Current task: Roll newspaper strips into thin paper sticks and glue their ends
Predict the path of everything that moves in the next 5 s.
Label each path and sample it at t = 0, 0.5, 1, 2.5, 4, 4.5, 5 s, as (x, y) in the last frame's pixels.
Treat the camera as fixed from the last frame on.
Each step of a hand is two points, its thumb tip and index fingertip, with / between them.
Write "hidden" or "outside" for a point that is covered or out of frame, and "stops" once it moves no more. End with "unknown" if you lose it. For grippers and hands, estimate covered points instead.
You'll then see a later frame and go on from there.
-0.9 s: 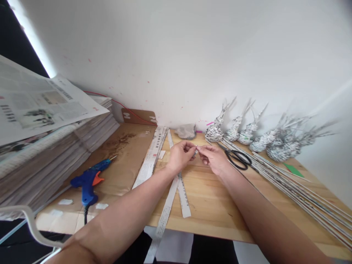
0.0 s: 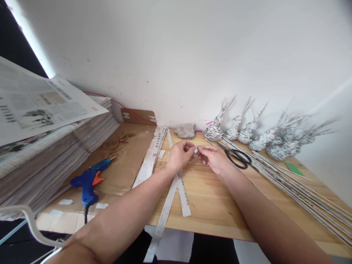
left hand: (196, 147)/(195, 147) (195, 149)/(196, 147) (197, 149)/(198, 145) (204, 152)/(201, 155) (205, 153)/(206, 157) stops
right hand: (197, 147)/(196, 150) (196, 147)/(198, 151) (198, 144)/(202, 152) (198, 146)/(203, 152) (199, 147)/(198, 149) (199, 145)/(203, 150) (199, 148)/(198, 150)

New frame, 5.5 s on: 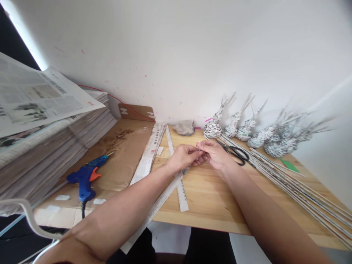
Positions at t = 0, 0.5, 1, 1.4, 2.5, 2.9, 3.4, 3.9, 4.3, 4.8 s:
newspaper strip rolled into a thin stick: (173, 186) (173, 185) (176, 183) (177, 181) (181, 179) (184, 175) (185, 174) (186, 173) (187, 171) (188, 170)

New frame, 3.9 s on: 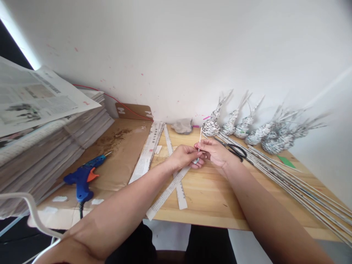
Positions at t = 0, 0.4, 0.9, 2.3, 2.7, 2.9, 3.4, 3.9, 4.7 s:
newspaper strip rolled into a thin stick: (184, 171) (185, 169) (186, 168) (191, 150) (191, 150) (194, 152) (199, 157) (199, 156) (200, 152)
left hand: (207, 153)/(206, 157) (206, 153)/(205, 158) (207, 153)/(206, 157) (197, 138)/(200, 143) (198, 139)/(200, 144) (200, 143)/(201, 147) (206, 152)/(205, 157) (207, 152)/(204, 157) (208, 156)/(204, 158)

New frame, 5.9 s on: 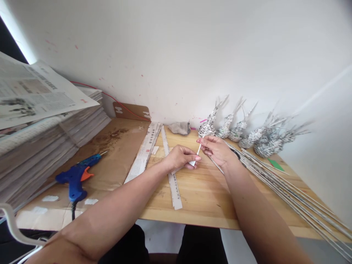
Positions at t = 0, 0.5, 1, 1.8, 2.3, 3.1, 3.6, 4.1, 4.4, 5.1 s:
newspaper strip rolled into a thin stick: (199, 149) (201, 146) (202, 144) (201, 143) (203, 142) (203, 140) (207, 136) (206, 136) (208, 133) (209, 132)

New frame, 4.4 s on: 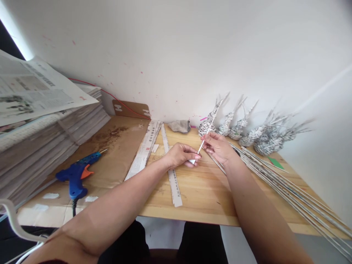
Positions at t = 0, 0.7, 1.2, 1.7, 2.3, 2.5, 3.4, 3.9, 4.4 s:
newspaper strip rolled into a thin stick: (208, 131) (209, 130) (209, 129) (210, 128) (211, 124) (209, 125) (208, 123) (211, 122) (211, 128)
left hand: (202, 157)/(200, 157) (202, 158)/(199, 156) (203, 157)/(199, 155) (202, 157)/(199, 155) (202, 155)/(199, 155) (202, 154)/(199, 154) (199, 148)/(197, 149) stops

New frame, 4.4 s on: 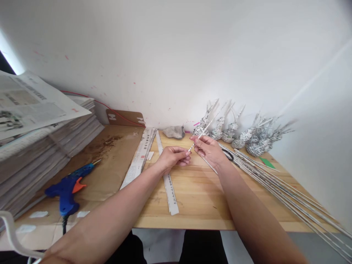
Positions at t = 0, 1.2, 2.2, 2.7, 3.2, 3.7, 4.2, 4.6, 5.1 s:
newspaper strip rolled into a thin stick: (202, 133) (204, 133) (202, 131) (191, 123) (189, 121) (202, 130) (205, 132) (206, 133) (208, 134)
left hand: (192, 153)/(190, 153) (190, 150)/(189, 151) (188, 148)/(188, 149) (182, 141)/(183, 143) (180, 139)/(181, 141) (186, 146)/(185, 147) (181, 142)/(181, 142) stops

